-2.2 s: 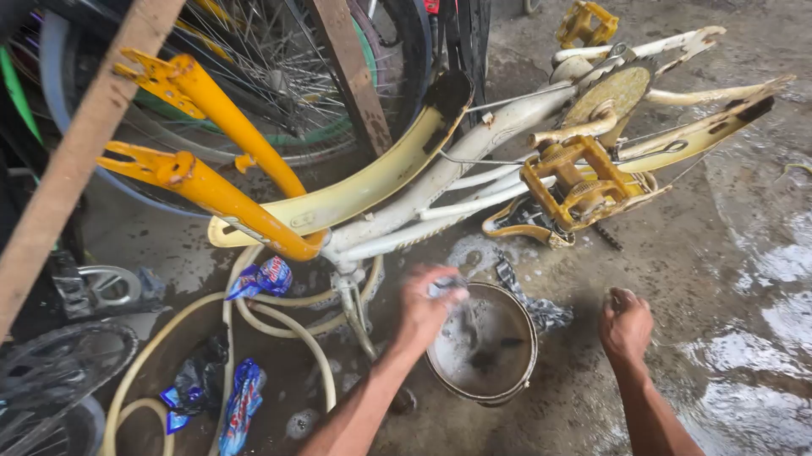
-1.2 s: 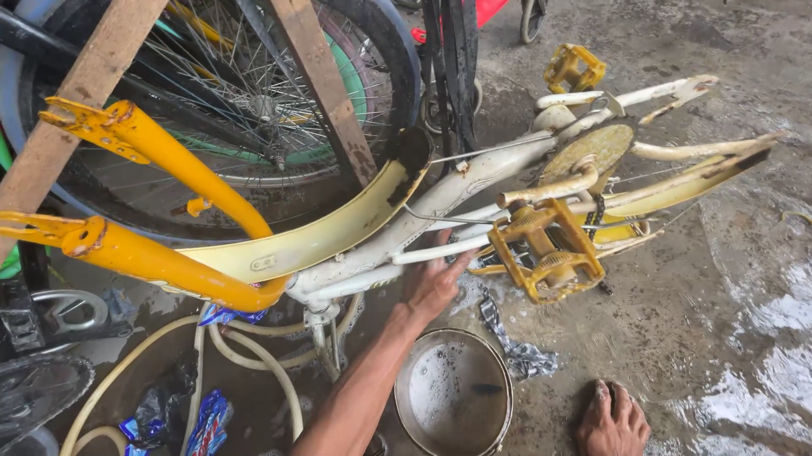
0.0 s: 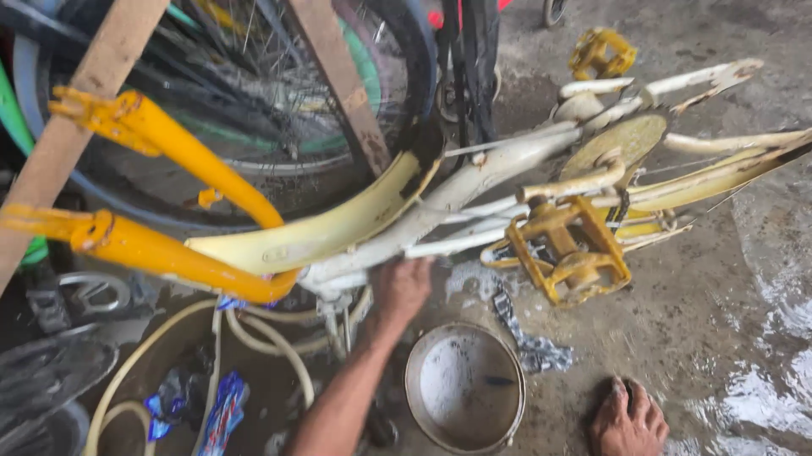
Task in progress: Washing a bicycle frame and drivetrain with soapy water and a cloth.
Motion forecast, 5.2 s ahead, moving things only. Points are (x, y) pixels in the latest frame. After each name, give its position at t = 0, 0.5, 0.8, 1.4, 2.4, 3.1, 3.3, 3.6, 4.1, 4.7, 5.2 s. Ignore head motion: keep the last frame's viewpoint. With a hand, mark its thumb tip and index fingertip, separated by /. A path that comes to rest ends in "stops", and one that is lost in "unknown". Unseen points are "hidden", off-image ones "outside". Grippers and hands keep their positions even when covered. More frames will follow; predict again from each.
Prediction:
small soapy scrubbing pad: hidden (410, 270) (413, 275) (419, 283) (453, 242) (460, 239) (462, 238) (466, 238) (472, 237) hidden hidden
left hand: (428, 256)/(428, 246) (408, 280)/(408, 262) (442, 267)/(443, 254) (409, 290)/(423, 274) (459, 254)/(448, 245) (419, 284)/(400, 259) (471, 256)/(451, 242) (464, 268)/(443, 255) (490, 254)/(465, 228) (434, 275)/(413, 259) (423, 280)/(402, 260)

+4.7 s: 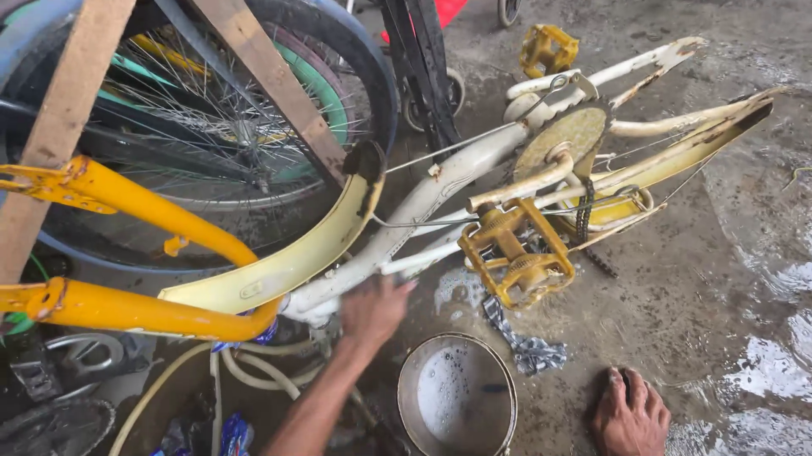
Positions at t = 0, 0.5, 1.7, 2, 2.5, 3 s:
left hand: (410, 285)/(388, 271) (402, 291)/(380, 273) (386, 305)/(363, 283) (408, 296)/(404, 262) (421, 367)/(434, 351) (458, 429)/(461, 425)
right hand: (607, 395)/(614, 370) (605, 396)/(613, 370) (603, 403)/(608, 379) (606, 398)/(612, 374) (600, 399)/(607, 375) (546, 363)/(543, 348)

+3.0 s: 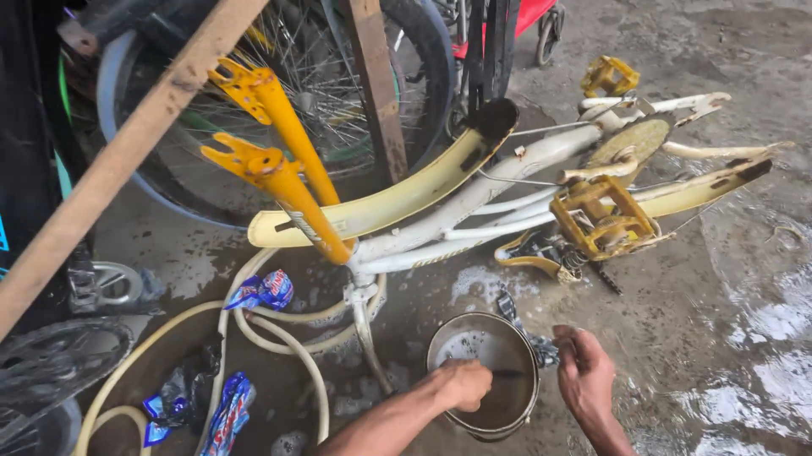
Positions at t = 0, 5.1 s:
right hand: (568, 339)/(566, 328) (384, 241)/(365, 231)

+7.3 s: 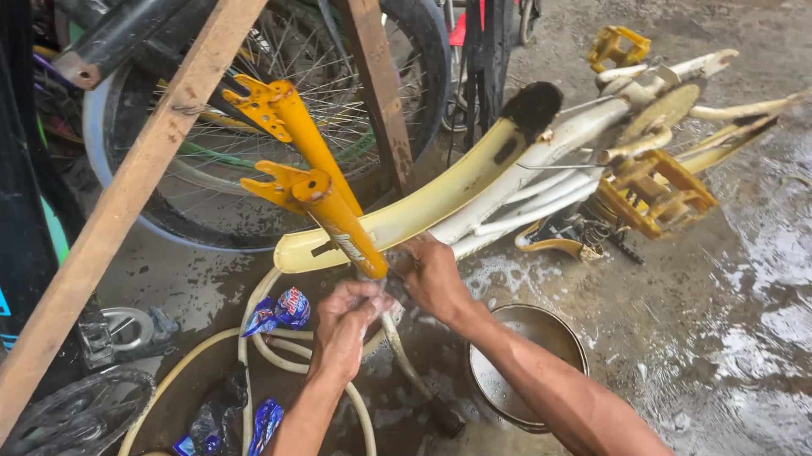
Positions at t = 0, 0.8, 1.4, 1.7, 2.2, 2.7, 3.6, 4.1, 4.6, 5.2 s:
grey patterned cloth: hidden hidden (497, 209) (428, 237) (453, 237) (448, 226) (429, 233) (435, 224) (465, 209) (510, 187)
small soapy scrubbing pad: (379, 301) (386, 327) (370, 347) (393, 349) (371, 334) (386, 349) (379, 345) (393, 346) (405, 359) hidden
bicycle crankset with yellow pedals: (658, 119) (658, 119) (658, 119) (658, 119) (658, 119) (658, 119) (626, 130) (645, 124) (683, 121) (653, 124)
left hand: (377, 301)/(374, 292) (393, 331)/(394, 322) (379, 344)/(382, 336) (399, 353)/(401, 336) (385, 336)/(382, 322) (396, 346)/(395, 330) (390, 342)/(385, 323) (399, 349)/(396, 330) (410, 363)/(409, 347) (500, 257)/(505, 212)
right hand: (402, 266)/(385, 246) (409, 285)/(392, 241) (494, 212)/(485, 188) (442, 268)/(434, 243) (466, 257)/(449, 244) (467, 244)/(451, 233) (445, 253)/(431, 220) (450, 247)/(440, 219) (463, 248)/(452, 234) (526, 202)/(529, 198)

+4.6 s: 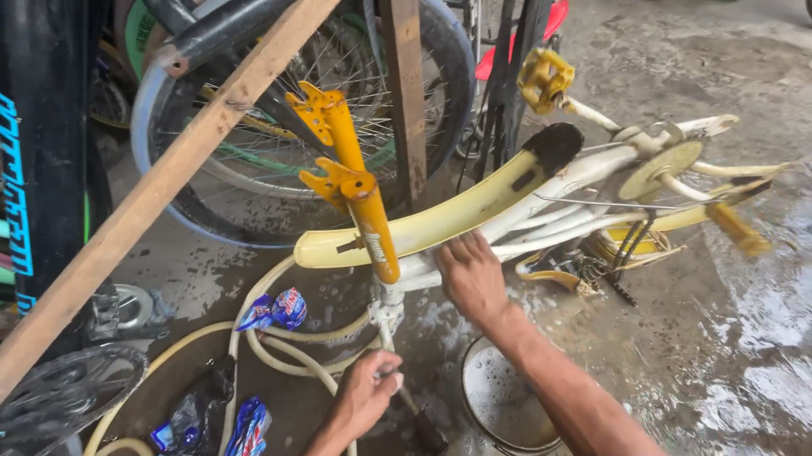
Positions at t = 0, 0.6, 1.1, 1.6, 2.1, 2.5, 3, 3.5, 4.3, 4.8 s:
grey patterned cloth: (459, 234) (504, 216) (569, 179) (582, 176) (575, 168) (597, 155) (597, 153) (592, 153) (553, 180) (572, 168)
bicycle crankset with yellow pedals: (661, 170) (629, 173) stops
left hand: (395, 381)/(395, 365) (491, 280)/(498, 238) (569, 193)/(579, 158) (559, 185)/(580, 173) (559, 176)/(567, 157) (595, 144)/(597, 135) (578, 156)/(587, 158) (581, 148)/(586, 145) (559, 189)/(571, 157) (552, 184)/(558, 157)
right hand: (455, 270)/(446, 256) (518, 231)/(521, 228) (533, 319)/(525, 314) (609, 370)/(621, 348) (591, 394)/(612, 375) (596, 388)/(614, 371) (593, 383)/(611, 367) (592, 389)/(610, 373) stops

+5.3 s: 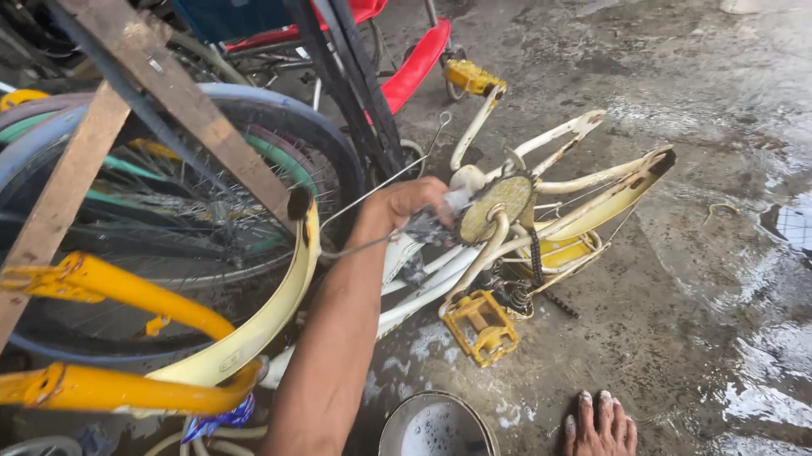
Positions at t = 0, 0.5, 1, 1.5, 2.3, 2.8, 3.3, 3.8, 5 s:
grey patterned cloth: (435, 223) (410, 240) (450, 205) (444, 228) (427, 242) (394, 258) (395, 261) (393, 276) (438, 455)
left hand: (444, 213)/(456, 217) (416, 248)/(423, 242) (432, 222)/(435, 208) (438, 215)/(446, 205) (445, 243)/(418, 218) (396, 283)/(388, 245) (364, 295)/(359, 277) (381, 279)/(366, 248) outside/(434, 450)
right hand: (571, 420)/(588, 393) (574, 420)/(591, 393) (574, 420)/(590, 392) (577, 418)/(592, 390) (577, 421)/(594, 391) (574, 422)/(590, 391) (577, 432)/(587, 399) (578, 436)/(590, 403) (479, 415)/(480, 400)

